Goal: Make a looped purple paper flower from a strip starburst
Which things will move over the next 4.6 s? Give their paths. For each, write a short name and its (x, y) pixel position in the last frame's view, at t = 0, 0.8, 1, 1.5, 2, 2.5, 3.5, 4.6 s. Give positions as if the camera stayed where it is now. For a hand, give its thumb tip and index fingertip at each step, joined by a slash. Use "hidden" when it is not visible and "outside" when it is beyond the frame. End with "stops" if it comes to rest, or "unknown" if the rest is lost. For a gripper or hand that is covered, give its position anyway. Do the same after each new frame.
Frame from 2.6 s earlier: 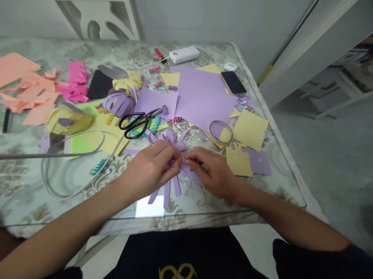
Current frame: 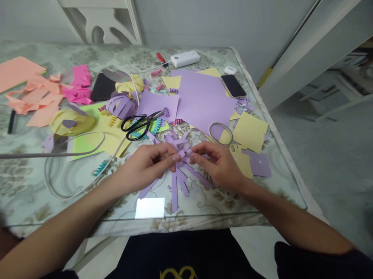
right hand: (190, 156)/(190, 155) (187, 164)/(185, 161) (186, 164)/(185, 163) (186, 165)/(181, 160) (187, 165)/(181, 161) (187, 166)/(180, 160) (186, 168)/(181, 162) (186, 163)/(185, 161)

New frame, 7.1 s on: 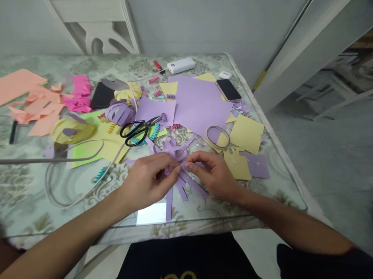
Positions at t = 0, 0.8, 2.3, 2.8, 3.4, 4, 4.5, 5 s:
black-handled scissors: (140, 129) (140, 129) (139, 128) (141, 128) (136, 117) (128, 113) (144, 127) (150, 133)
thin roll of tape: (217, 137) (217, 137) (214, 136) (214, 135) (210, 135) (206, 136) (198, 143) (197, 144)
left hand: (177, 168)/(176, 175) (176, 165)/(175, 170) (134, 127)/(134, 122) (138, 134)/(135, 128) (134, 129)/(128, 119) (139, 123)/(128, 128) (139, 135)/(140, 128) (147, 137)/(146, 133)
right hand: (185, 164)/(185, 167) (184, 169)/(182, 169) (205, 139)/(206, 125) (209, 139)/(210, 122) (212, 131)/(207, 119) (203, 141)/(203, 121) (202, 143)/(200, 134) (201, 144)/(204, 133)

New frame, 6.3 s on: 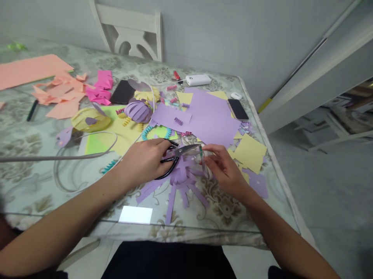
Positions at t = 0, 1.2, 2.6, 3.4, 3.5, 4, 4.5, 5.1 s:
black-handled scissors: (175, 153) (175, 152) (177, 160) (177, 160) (175, 157) (155, 123) (152, 130) (151, 134)
thin roll of tape: (204, 161) (204, 162) (199, 171) (199, 172) (199, 172) (211, 156) (216, 157) (215, 157)
small white piece of tape: hidden hidden hidden hidden (202, 156) (205, 151) (206, 148) (190, 158)
left hand: (169, 158)/(166, 154) (168, 157)/(169, 154) (170, 164)/(168, 163) (169, 162)/(166, 164) (169, 159)/(167, 160) (155, 132)/(151, 131) (154, 134)/(149, 129) (187, 161)/(187, 161)
right hand: (205, 159)/(202, 150) (204, 167)/(202, 146) (199, 175)/(194, 155) (200, 177)/(197, 161) (202, 178)/(203, 159) (208, 161)/(208, 142) (208, 158)/(206, 150) (208, 189)/(190, 155)

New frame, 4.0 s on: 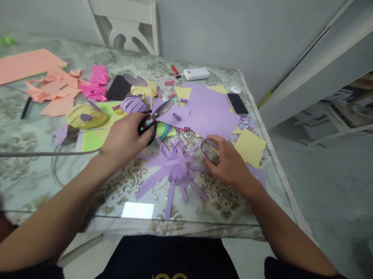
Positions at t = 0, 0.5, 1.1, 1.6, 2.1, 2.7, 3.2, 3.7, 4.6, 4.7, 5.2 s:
black-handled scissors: (153, 119) (150, 127) (149, 130) stops
small white piece of tape: (203, 147) (205, 143) (188, 153) (186, 164) (188, 175) (188, 171) (187, 172) (189, 172) (187, 175) stops
left hand: (153, 128)/(149, 128) (152, 130)/(147, 126) (185, 157)/(186, 157) (186, 164)/(182, 170) (186, 175)/(182, 182) (182, 171)/(178, 179) (182, 172)/(176, 179) (187, 171)/(173, 175) (184, 176)/(180, 179) stops
right hand: (207, 157)/(206, 138) (206, 153)/(204, 145) (206, 184)/(188, 150) (196, 178)/(193, 156) (188, 174)/(187, 173) (190, 173)/(187, 172) (190, 175)/(186, 174) (192, 174)/(188, 175) (189, 175)/(189, 177) stops

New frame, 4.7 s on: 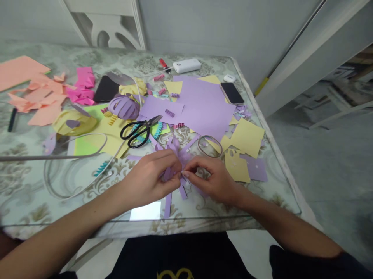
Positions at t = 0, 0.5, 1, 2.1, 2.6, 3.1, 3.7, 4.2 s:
right hand: (184, 173)/(185, 175) (184, 173)/(185, 175) (184, 172)/(185, 173) (186, 172)/(185, 172) (190, 168)/(189, 171) (191, 172)/(187, 175) stops

